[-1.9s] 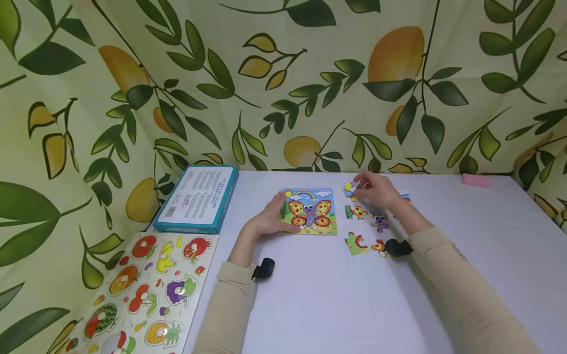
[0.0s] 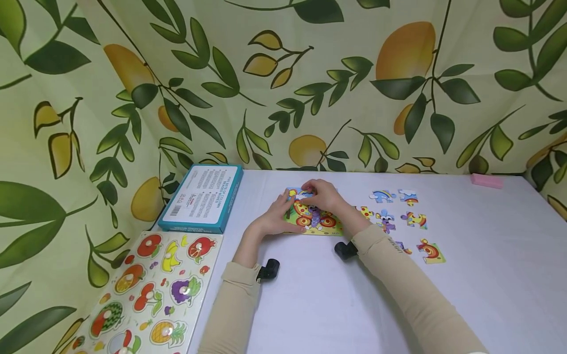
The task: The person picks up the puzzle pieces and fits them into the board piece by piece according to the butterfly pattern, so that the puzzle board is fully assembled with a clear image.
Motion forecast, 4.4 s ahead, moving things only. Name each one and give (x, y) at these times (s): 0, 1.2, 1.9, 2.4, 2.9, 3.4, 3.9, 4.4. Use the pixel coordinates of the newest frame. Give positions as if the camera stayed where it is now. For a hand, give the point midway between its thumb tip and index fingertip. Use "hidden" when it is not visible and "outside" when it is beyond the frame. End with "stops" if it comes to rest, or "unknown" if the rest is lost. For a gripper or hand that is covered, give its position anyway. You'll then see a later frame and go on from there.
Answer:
rainbow puzzle piece: (382, 196) hidden (380, 195) (379, 196) (360, 193) (320, 196) (309, 198) (310, 198)
right hand: (304, 196) (354, 185) (390, 196) (388, 195) (371, 188) (332, 189) (320, 190) (320, 190)

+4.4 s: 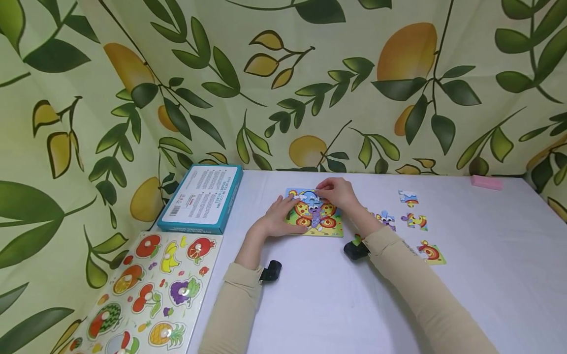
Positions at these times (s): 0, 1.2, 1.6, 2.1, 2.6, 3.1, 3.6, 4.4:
cloud corner puzzle piece: (408, 198) (408, 198) (408, 198) (408, 198) (408, 198) (408, 198) (409, 197) (393, 187)
left hand: (306, 214) (308, 209) (309, 208) (315, 211) (322, 212) stops
right hand: (320, 191) (321, 192) (321, 193) (321, 194) (339, 186) (417, 185) (416, 196) (402, 180)

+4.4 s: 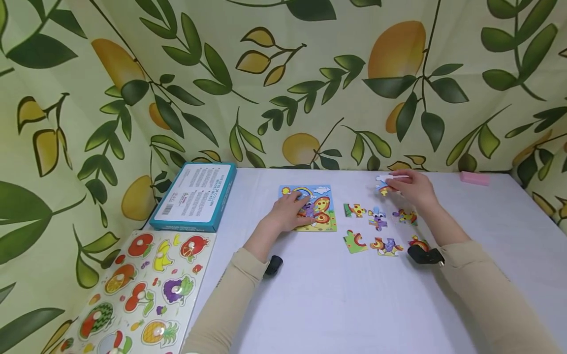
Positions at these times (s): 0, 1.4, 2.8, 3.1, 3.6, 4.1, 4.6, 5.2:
cloud corner puzzle piece: (384, 184) (321, 193) stops
right hand: (393, 177) (328, 188) (328, 188) (328, 189) (328, 188) (328, 188) (329, 188) (338, 191)

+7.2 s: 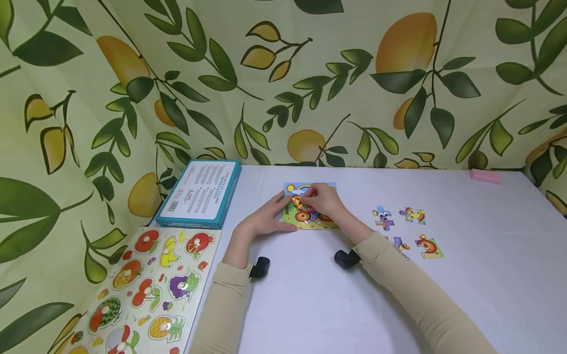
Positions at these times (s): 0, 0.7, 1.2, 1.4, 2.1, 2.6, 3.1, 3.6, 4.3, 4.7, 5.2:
purple butterfly face puzzle piece: (383, 217) (383, 217) (383, 217) (383, 217) (383, 217) (383, 216) (384, 214) (383, 214) (365, 211) (335, 213) (314, 203)
right hand: (306, 201) (305, 200) (303, 203) (304, 206) (304, 205) (354, 209) (390, 218) (388, 218) (373, 205) (345, 204) (321, 195)

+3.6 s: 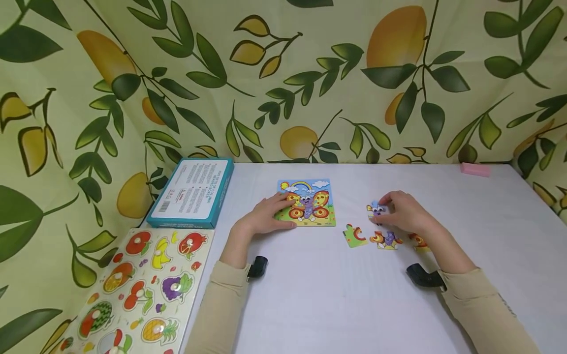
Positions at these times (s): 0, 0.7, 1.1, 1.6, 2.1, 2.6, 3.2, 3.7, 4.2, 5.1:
purple butterfly face puzzle piece: (376, 210) (359, 207) (328, 210) (308, 200) stops
right hand: (381, 213) (366, 201) (339, 201) (314, 192) (313, 195) stops

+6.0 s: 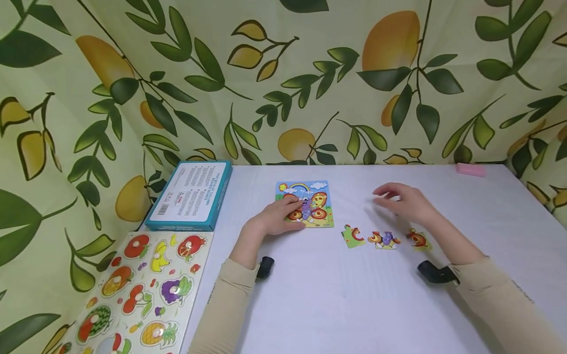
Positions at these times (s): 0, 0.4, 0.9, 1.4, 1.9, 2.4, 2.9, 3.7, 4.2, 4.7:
yellow wing puzzle piece with purple tab: (402, 209) (402, 209) (371, 195) (319, 199) stops
right hand: (378, 199) (415, 211) (385, 195) (331, 193) (327, 196) stops

